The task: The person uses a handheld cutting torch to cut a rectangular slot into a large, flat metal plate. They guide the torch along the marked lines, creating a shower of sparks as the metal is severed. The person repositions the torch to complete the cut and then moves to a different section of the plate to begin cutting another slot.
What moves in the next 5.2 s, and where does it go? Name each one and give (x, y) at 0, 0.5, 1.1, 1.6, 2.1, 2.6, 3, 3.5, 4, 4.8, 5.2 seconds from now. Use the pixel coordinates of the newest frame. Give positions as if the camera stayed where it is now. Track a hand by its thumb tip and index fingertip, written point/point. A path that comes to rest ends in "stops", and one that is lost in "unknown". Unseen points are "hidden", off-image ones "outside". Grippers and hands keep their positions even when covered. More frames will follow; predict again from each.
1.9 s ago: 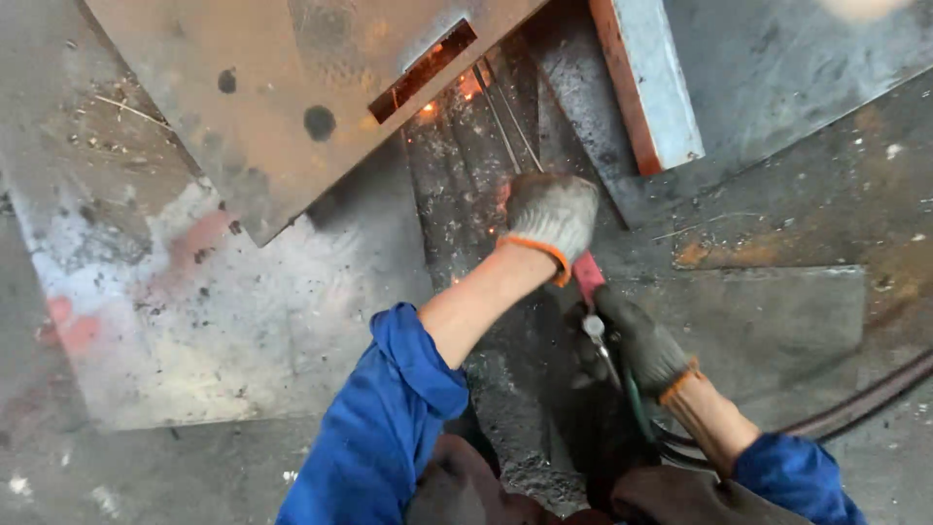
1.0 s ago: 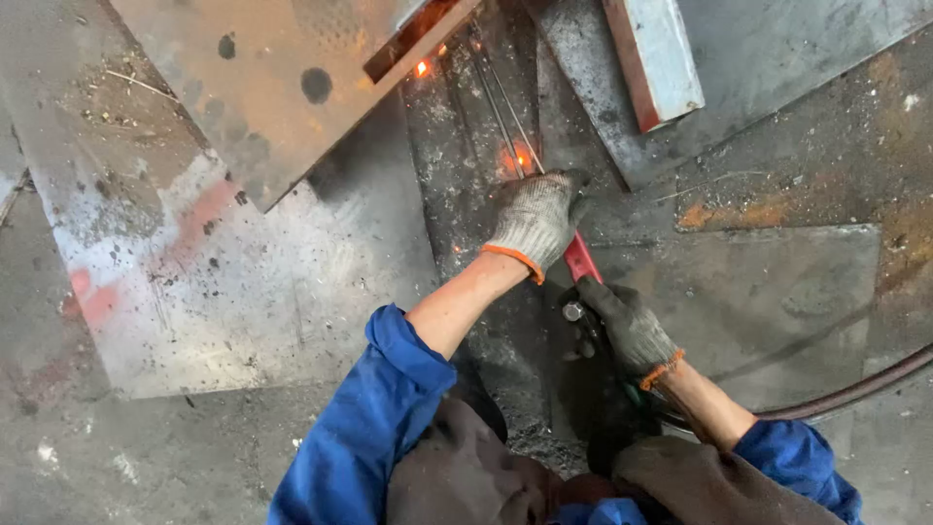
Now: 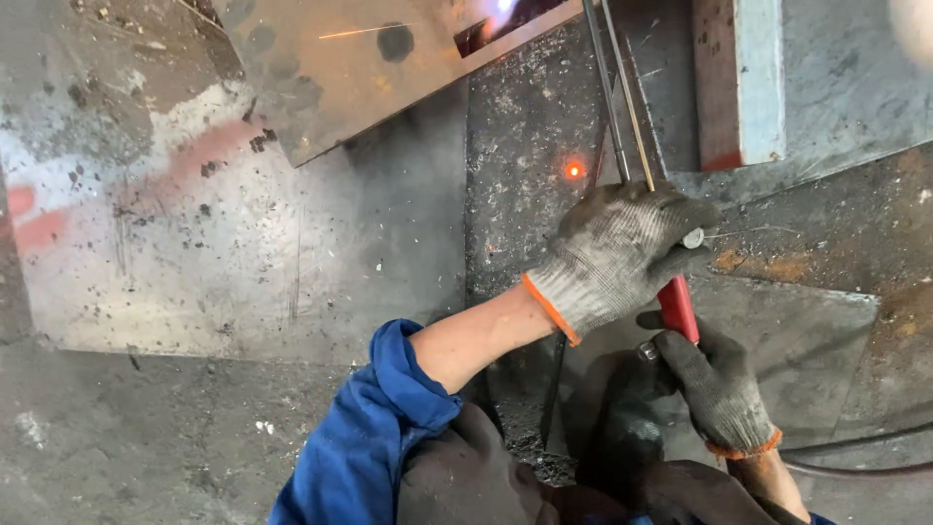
left hand: (699, 255)/(709, 220) (683, 259)/(705, 217) (671, 261)/(699, 218) (675, 258)/(699, 224) (675, 257)/(699, 220) (679, 258)/(696, 227) (671, 261)/(694, 226) (669, 264)/(693, 224) (667, 268)/(691, 223) (673, 262)/(689, 231) (674, 259)/(689, 228)
right hand: (664, 339)/(647, 325) (662, 329)/(655, 308) stops

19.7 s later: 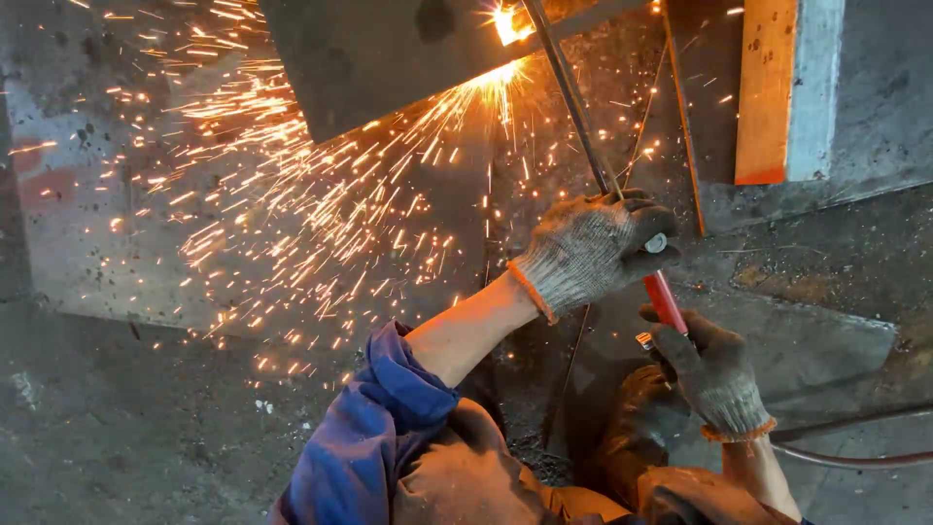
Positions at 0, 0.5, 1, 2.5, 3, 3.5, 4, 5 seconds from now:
cutting torch with red handle: (612, 190) (610, 191) (607, 192) (668, 200) (675, 183) (578, 190) (562, 124) (541, 46)
left hand: (673, 259)/(667, 233) (665, 255)/(666, 228) (669, 261)/(667, 231) (673, 290)/(708, 260) (673, 258)/(710, 230) (664, 198)/(677, 167) (705, 114)/(701, 85) (674, 90)/(679, 43)
right hand: (656, 330)/(650, 312) (655, 329)/(648, 314) (658, 332)/(648, 315) (656, 349)/(651, 332) (666, 350)/(667, 343) (640, 310)/(652, 288) (682, 251)/(666, 222) (682, 194)/(666, 166)

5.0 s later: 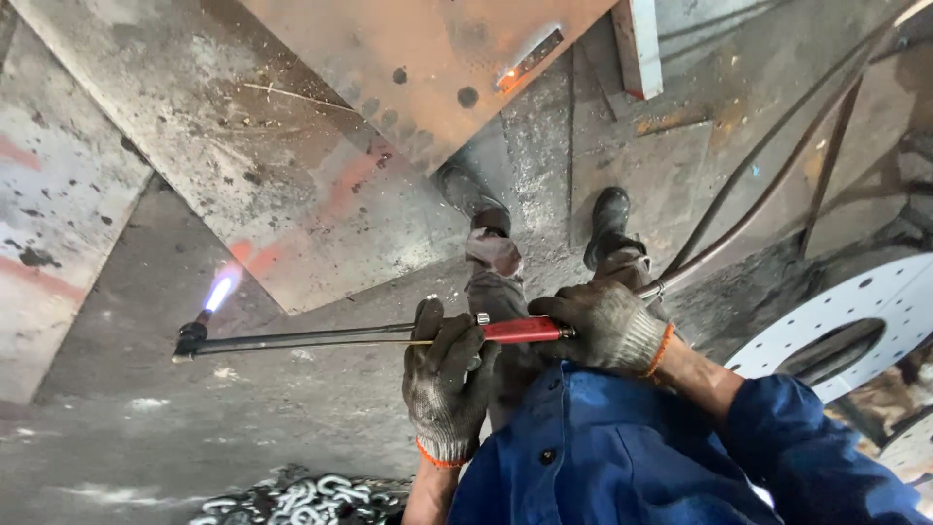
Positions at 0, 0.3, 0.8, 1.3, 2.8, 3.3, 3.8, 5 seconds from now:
cutting torch with red handle: (401, 334) (400, 356) (400, 365) (405, 349) (435, 308) (286, 397) (299, 414) (485, 235)
left hand: (497, 351)/(482, 333) (492, 364)/(482, 349) (503, 383)/(493, 370) (510, 398)/(502, 377) (496, 372)/(501, 355) (402, 433)/(404, 422) (380, 403)/(378, 399) (518, 286)/(517, 267)
right hand: (549, 349)/(537, 312) (545, 361)/(531, 316) (547, 369)/(528, 322) (527, 376)/(519, 333) (517, 359)/(517, 324) (416, 349)/(402, 317) (422, 352)/(394, 327) (535, 295)/(539, 280)

